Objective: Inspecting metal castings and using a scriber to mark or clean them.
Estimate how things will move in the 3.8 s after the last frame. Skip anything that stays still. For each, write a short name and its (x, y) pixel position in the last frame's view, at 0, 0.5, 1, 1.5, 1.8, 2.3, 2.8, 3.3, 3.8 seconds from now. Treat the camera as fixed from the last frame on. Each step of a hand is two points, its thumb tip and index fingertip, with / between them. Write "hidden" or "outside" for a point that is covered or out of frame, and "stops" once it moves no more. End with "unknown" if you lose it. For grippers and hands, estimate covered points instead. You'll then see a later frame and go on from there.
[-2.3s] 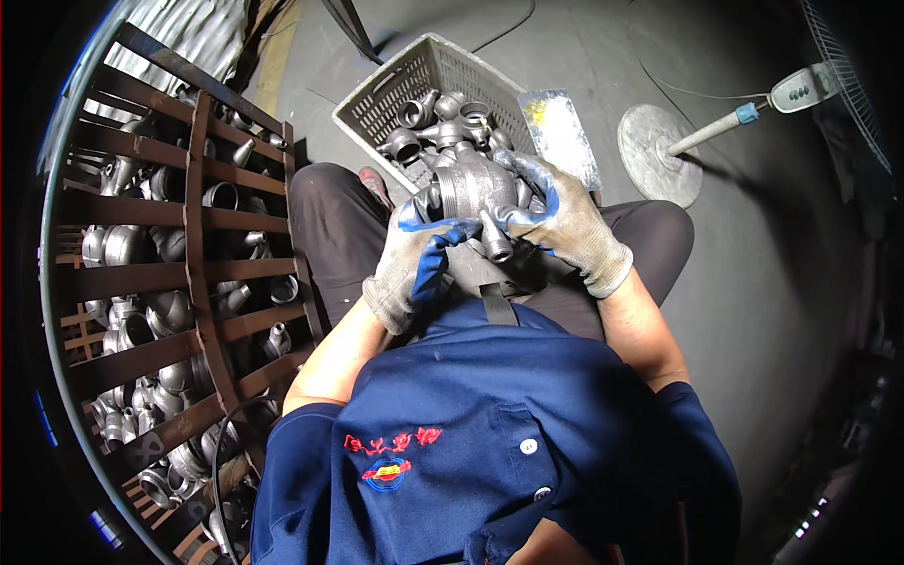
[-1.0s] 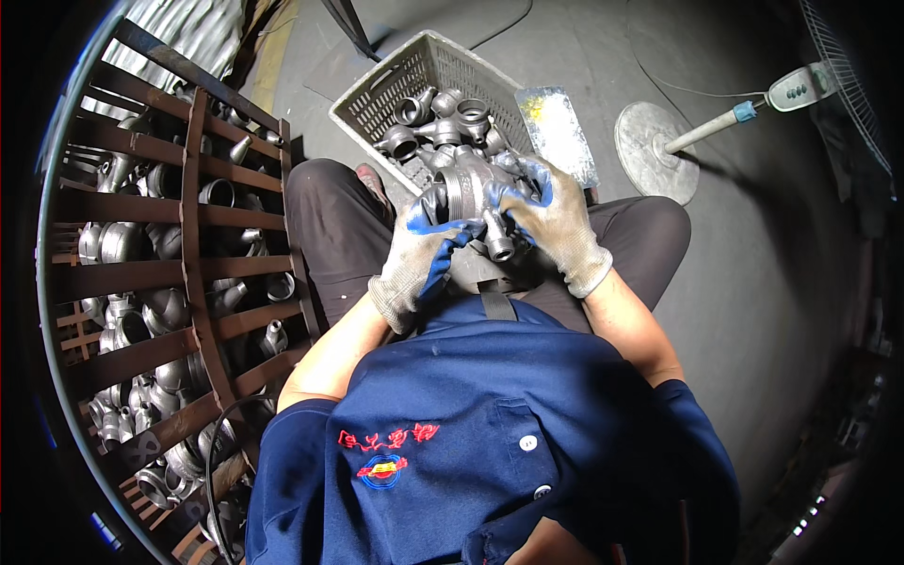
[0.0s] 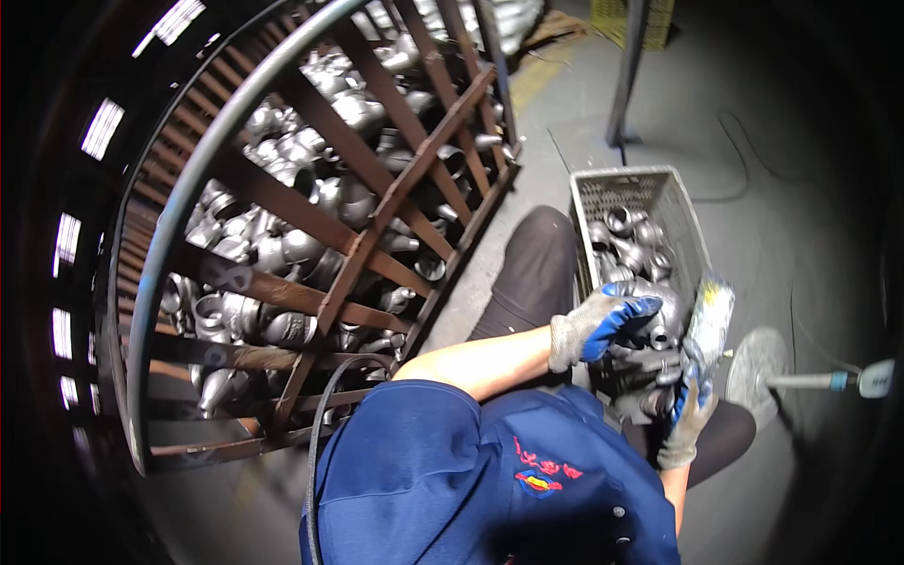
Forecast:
silver teapot-shaped metal casting: (671, 266) (671, 266) (671, 266) (657, 259) (645, 273) (684, 304) (661, 343) (659, 337) (659, 326)
flat metal scriber blade: hidden hidden (658, 353) (657, 346) (670, 346) (709, 341) (727, 329) (709, 348) (720, 351)
left hand: (652, 320)/(660, 309) outside (537, 75)/(547, 61) (660, 279)/(663, 256) (643, 266)/(640, 264) (657, 288)/(666, 285) (635, 350)/(651, 333) (629, 342)/(645, 333) (635, 351)/(653, 334)
right hand: (687, 373)/(686, 358) (667, 366)/(666, 350) (657, 365)/(655, 350) (649, 366)/(644, 355) (658, 362)/(655, 350) (722, 342)/(712, 326) (696, 334)/(705, 317) (678, 358)/(697, 327) (679, 353)/(694, 328)

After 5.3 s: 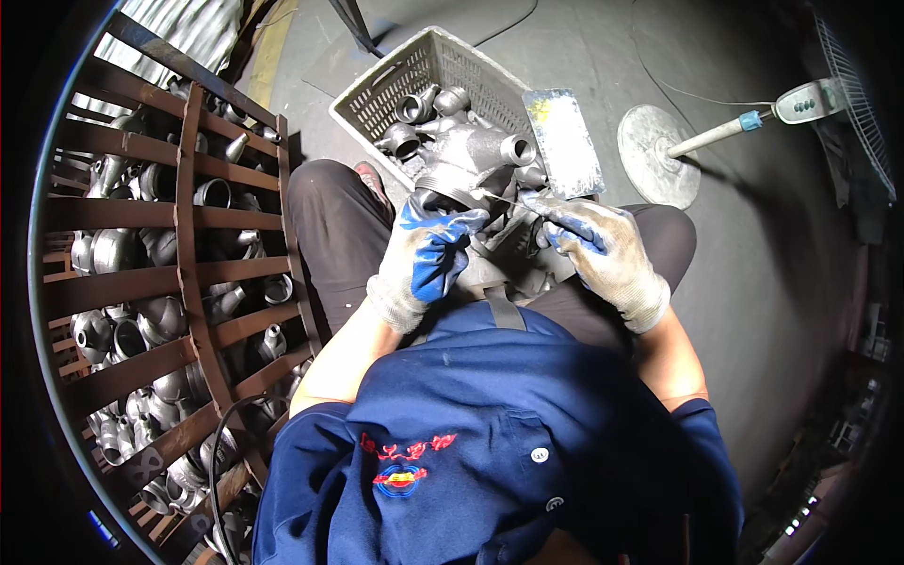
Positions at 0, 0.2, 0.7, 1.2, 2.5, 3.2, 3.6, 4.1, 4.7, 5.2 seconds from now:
silver teapot-shaped metal casting: (468, 167) (468, 169) (468, 169) (477, 176) (495, 241) (490, 241) (491, 248) (492, 236) (496, 238) (493, 246)
flat metal scriber blade: (511, 201) (511, 201) (509, 208) (513, 211) (536, 159) (508, 227) (529, 238) (528, 218) (524, 224) (526, 226)
left hand: (459, 240)/(479, 214) (454, 241)/(481, 216) (457, 248)/(481, 218) (474, 215)/(474, 185) (455, 233)/(470, 212) (444, 230)/(447, 210) (473, 250)/(483, 228) (450, 237)/(458, 235) (451, 235)/(464, 218) (449, 241)/(468, 224)
right hand: (554, 235)/(543, 209) (549, 242)/(540, 212) (551, 237)/(538, 213) (560, 250)/(535, 215) (566, 208)/(552, 154) (576, 259)/(554, 230) (587, 235)/(559, 217) (597, 227)/(561, 200) (583, 247)/(553, 219) (589, 243)/(561, 223)

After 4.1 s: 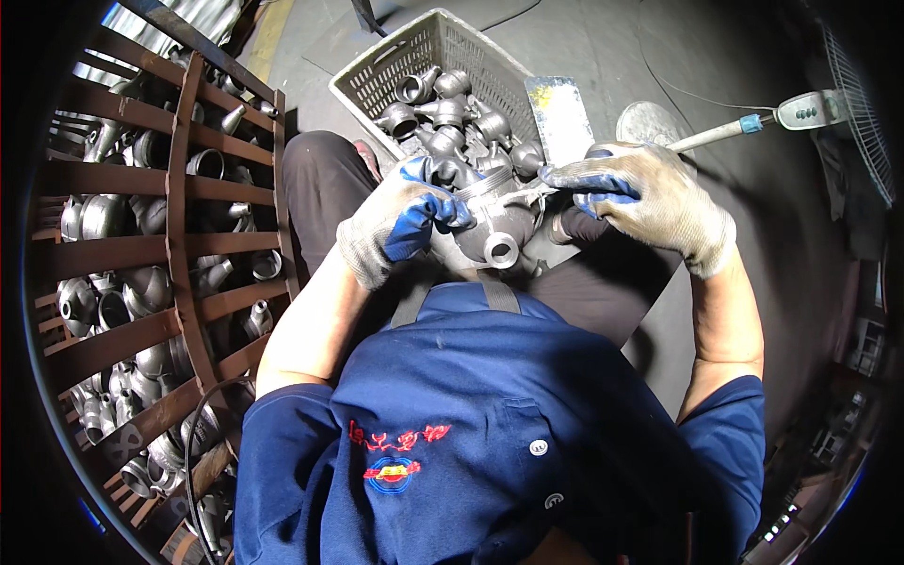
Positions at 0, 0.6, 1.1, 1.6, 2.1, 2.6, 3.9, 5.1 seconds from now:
silver teapot-shaped metal casting: (490, 213) (494, 216) (491, 224) (495, 224) (501, 225) (498, 228) (497, 226) (474, 163)
flat metal scriber blade: (528, 195) (525, 200) (527, 202) (520, 197) (516, 203) (514, 205) (526, 207) (546, 151)
left hand: (447, 212)/(455, 211) (448, 211)/(462, 194) (445, 216)/(466, 200) (452, 221)/(467, 210) (457, 229)/(467, 217) (454, 222)/(463, 219) (455, 217)/(463, 218) (442, 125)/(488, 110)
right hand: (599, 207)/(563, 178) (583, 227)/(555, 196) (590, 222)/(563, 201) (578, 229)/(551, 193) (574, 231)/(550, 197) (572, 238)/(551, 196) (584, 231)/(554, 197) (510, 183)/(507, 151)

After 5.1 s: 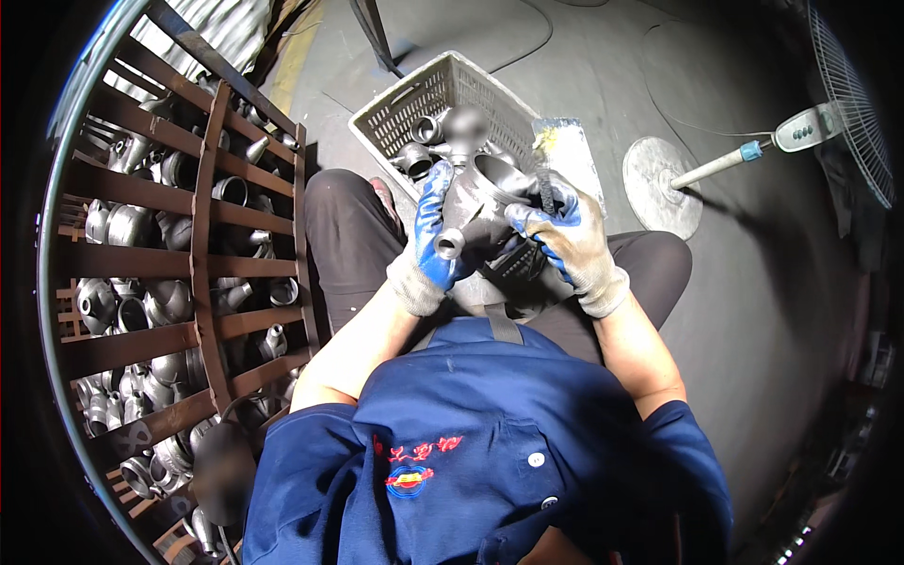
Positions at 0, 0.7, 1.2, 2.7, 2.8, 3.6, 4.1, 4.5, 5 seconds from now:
silver teapot-shaped metal casting: (480, 205) (458, 193) (458, 191) (464, 193) (466, 193) (481, 206) stops
flat metal scriber blade: (547, 194) (495, 209) (497, 202) (507, 249) (573, 207) (525, 185) (524, 193) (530, 196) (535, 203)
left hand: (451, 169)/(494, 154) (408, 157)/(460, 138) (410, 154)/(453, 136) (414, 152)/(463, 138) (424, 155)/(477, 143) (438, 172)/(485, 151) (434, 172)/(486, 158) (447, 179)/(478, 166) (445, 176)/(487, 164)
right hand: (514, 223)/(511, 193) (540, 246)/(521, 208) (537, 247)/(522, 211) (538, 257)/(526, 233) (545, 238)/(543, 206) (505, 223)/(502, 198) (504, 216)/(505, 196) (504, 220)/(506, 201) (500, 226)/(501, 203)

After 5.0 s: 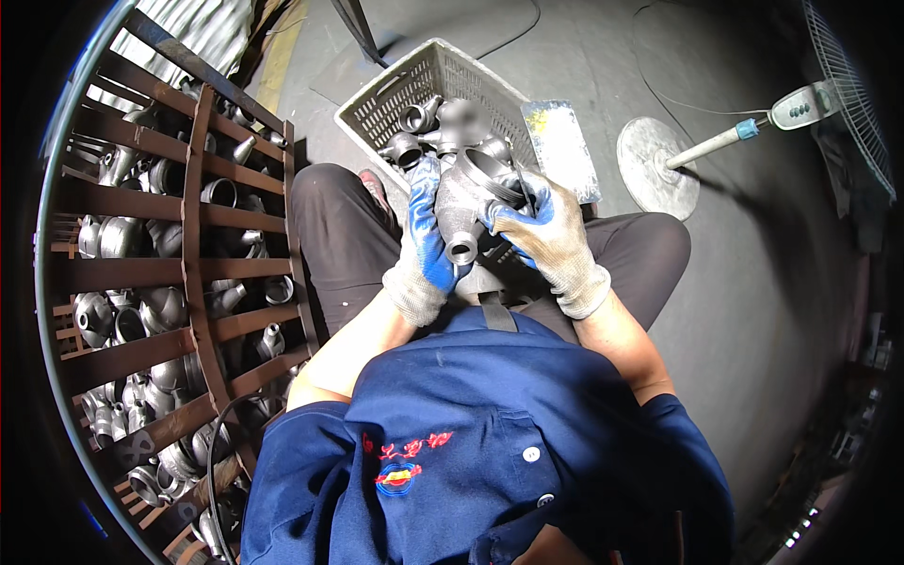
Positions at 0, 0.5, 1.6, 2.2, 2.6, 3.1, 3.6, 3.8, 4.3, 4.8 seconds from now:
silver teapot-shaped metal casting: (473, 196) (473, 200) (461, 193) (462, 179) (469, 193) (474, 198) (470, 186) (475, 195) (472, 200) (256, 127)
flat metal scriber blade: (524, 188) (567, 179) (465, 163) (547, 207) (569, 201) (553, 211) (546, 203) (543, 195) (538, 189) hidden
left hand: (428, 164)/(472, 150) (445, 179)/(482, 163) (416, 159)/(459, 138) (422, 163)/(418, 122) (414, 178)/(422, 157) (423, 179)/(428, 163) (405, 172)/(423, 153) (407, 186)/(422, 149) (387, 158)/(424, 142) (170, 176)/(168, 142)
right hand: (488, 213)/(489, 189) (508, 206)/(503, 169) (508, 229)/(499, 183) (504, 227)/(507, 214) (519, 225)/(525, 183) (524, 229)/(519, 201) (547, 203)/(529, 211) (552, 197)/(532, 219) (537, 206)/(508, 207) (519, 226)/(508, 215)

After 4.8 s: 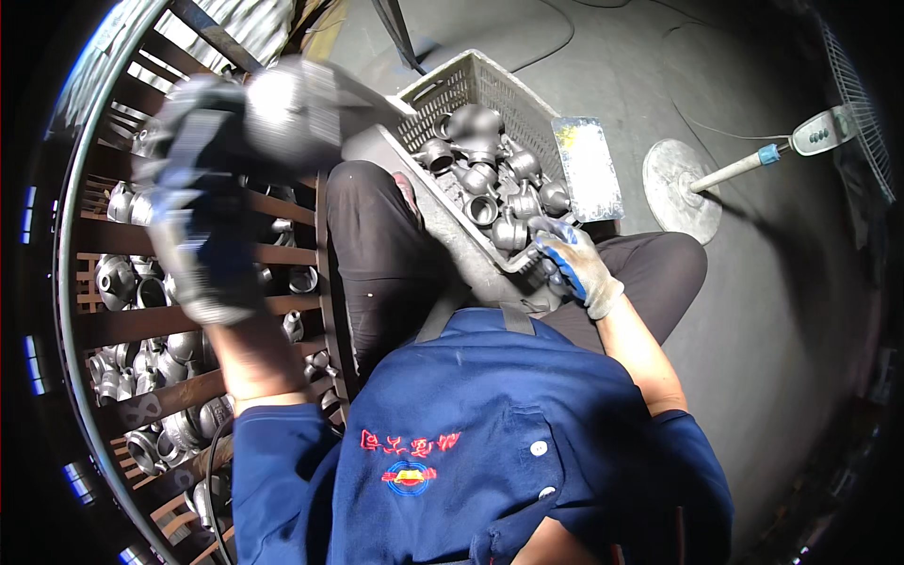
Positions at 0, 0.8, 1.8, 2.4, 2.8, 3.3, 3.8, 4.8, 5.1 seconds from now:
silver teapot-shaped metal casting: hidden hidden (521, 210) (505, 179) (496, 185) (504, 190) (510, 192) (507, 203) (525, 222)
flat metal scriber blade: hidden hidden hidden (612, 171) (616, 186) (608, 193) (613, 195) (593, 210) (589, 207)
left hand: (218, 151)/(218, 120) (149, 137)/(141, 130) (508, 204)/(498, 194) (449, 178)/(458, 167) (460, 170)/(481, 160) (466, 170)/(491, 161) (463, 173)/(472, 169) (494, 217)/(514, 197) (491, 223)/(505, 203)
right hand: (543, 236)/(533, 225) (582, 217)/(571, 204) (576, 211)/(567, 201) (590, 194)/(573, 177) (580, 216)/(567, 187) (568, 226)/(559, 193) (582, 209)/(574, 191) (541, 228)/(546, 198) (554, 237)/(551, 203)

